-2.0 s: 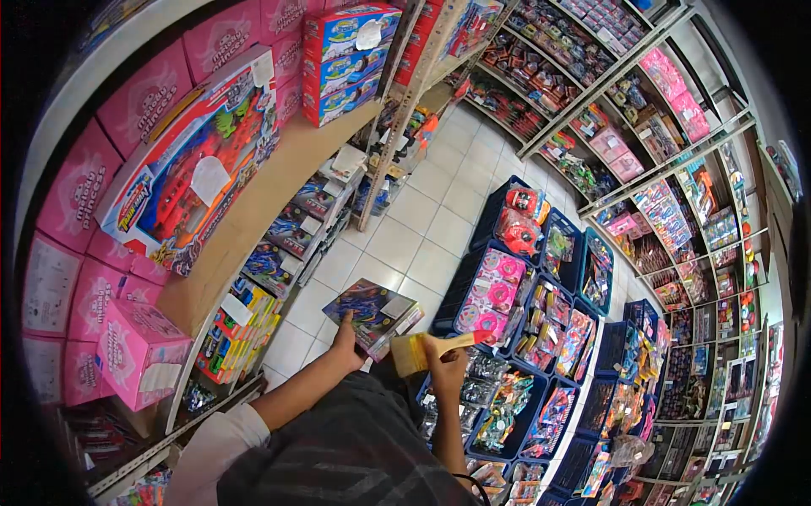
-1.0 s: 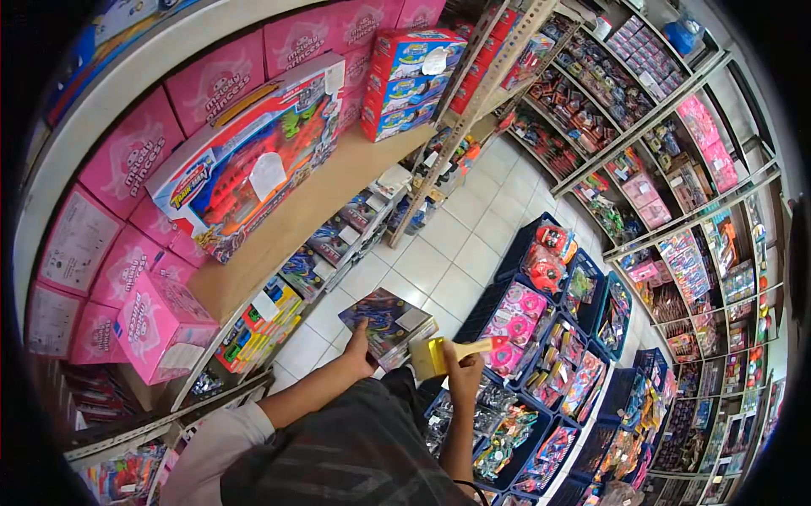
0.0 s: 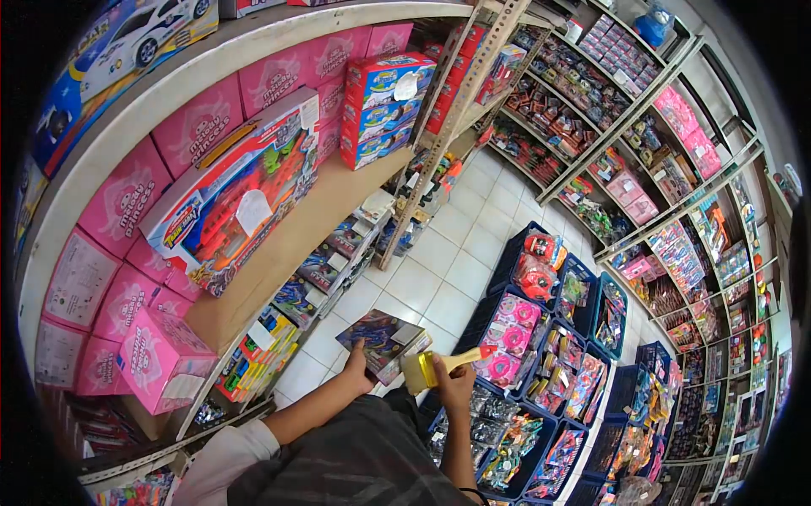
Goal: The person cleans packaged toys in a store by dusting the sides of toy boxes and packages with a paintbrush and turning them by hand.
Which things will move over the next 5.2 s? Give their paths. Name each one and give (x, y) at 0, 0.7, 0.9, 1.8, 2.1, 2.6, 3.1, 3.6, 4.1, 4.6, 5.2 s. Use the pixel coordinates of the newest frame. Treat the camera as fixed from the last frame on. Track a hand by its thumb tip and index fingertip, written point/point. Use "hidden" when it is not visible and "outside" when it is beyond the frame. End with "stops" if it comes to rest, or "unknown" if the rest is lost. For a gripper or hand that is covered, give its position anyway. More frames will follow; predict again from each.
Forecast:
dark blue toy box: (383, 343) (390, 351) (390, 359) (397, 366) (400, 357) (395, 344) (402, 330) (403, 329) (378, 321) (387, 321) (430, 350)
paintbrush with red-tipped handle: (438, 367) (464, 366) (464, 374) (440, 389) (439, 382) (459, 359) (448, 350) (454, 352) (461, 335) (435, 340) (490, 319)
left hand: (364, 337)/(386, 344) (370, 342)/(394, 350) (372, 351)/(394, 360) (380, 358)/(403, 367) (381, 350)/(402, 360) (380, 336)/(402, 346) (383, 326)/(405, 332) (382, 324)/(405, 330) (355, 316)/(380, 322) (369, 319)/(370, 330) (423, 366)/(411, 352)
right hand: (435, 360)/(437, 365) (461, 360)/(462, 363) (460, 370)/(460, 372) (450, 380)/(451, 383) (442, 376)/(448, 380) (447, 356)/(449, 360) (448, 344)/(453, 347) (454, 345)/(458, 350) (454, 329)/(454, 335) (432, 333)/(440, 341) (490, 312)/(481, 317)

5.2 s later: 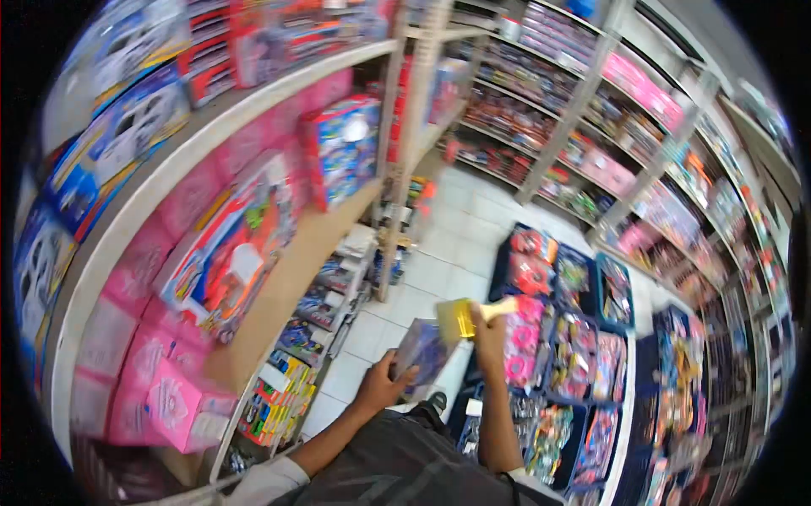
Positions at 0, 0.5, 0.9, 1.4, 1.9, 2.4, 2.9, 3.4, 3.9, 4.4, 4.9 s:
dark blue toy box: (423, 354) (421, 399) (426, 420) (453, 420) (500, 411) (517, 395) (510, 384) (478, 375) (432, 344) (443, 337) (482, 348)
paintbrush with red-tipped handle: (473, 315) (480, 372) (454, 404) (488, 400) (531, 394) (543, 392) (550, 383) (521, 372) (482, 332) (488, 337) (527, 354)
left hand: (419, 369)/(407, 361) (412, 410)/(417, 387) (405, 426)/(427, 415) (430, 429)/(459, 419) (480, 423)/(506, 413) (503, 412)/(525, 400) (501, 401)/(522, 387) (471, 396)/(494, 380) (430, 367)/(448, 349) (431, 354)/(455, 342) (467, 361)/(484, 349)
right hand: (470, 308)/(464, 315) (477, 365)/(473, 377) (451, 401)/(453, 406) (482, 397)/(484, 401) (528, 391)/(524, 394) (545, 388)/(535, 392) (548, 379)/(542, 387) (520, 366)/(519, 378) (476, 332)/(476, 339) (484, 332)/(484, 343) (528, 347)/(519, 357)

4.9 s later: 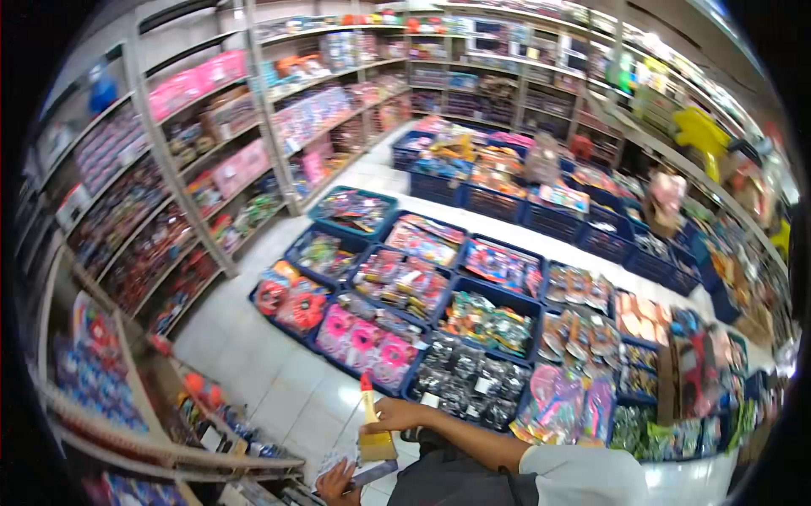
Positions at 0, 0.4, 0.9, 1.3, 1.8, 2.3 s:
dark blue toy box: (356, 467) (398, 438) (382, 430) (359, 431) (324, 439) (334, 474)
paintbrush with red-tipped handle: (373, 425) (421, 415) (408, 399) (373, 393) (327, 379) (299, 416)
left hand: (368, 483)/(357, 468) (398, 460)/(400, 441) (389, 452)/(388, 431) (371, 445)/(363, 427) (344, 449)/(325, 434) (356, 473)/(327, 471)
right hand: (364, 430)/(375, 426) (411, 414)/(425, 417) (397, 403)/(414, 405) (363, 393)/(374, 394) (318, 378)/(332, 381) (292, 420)/(307, 408)

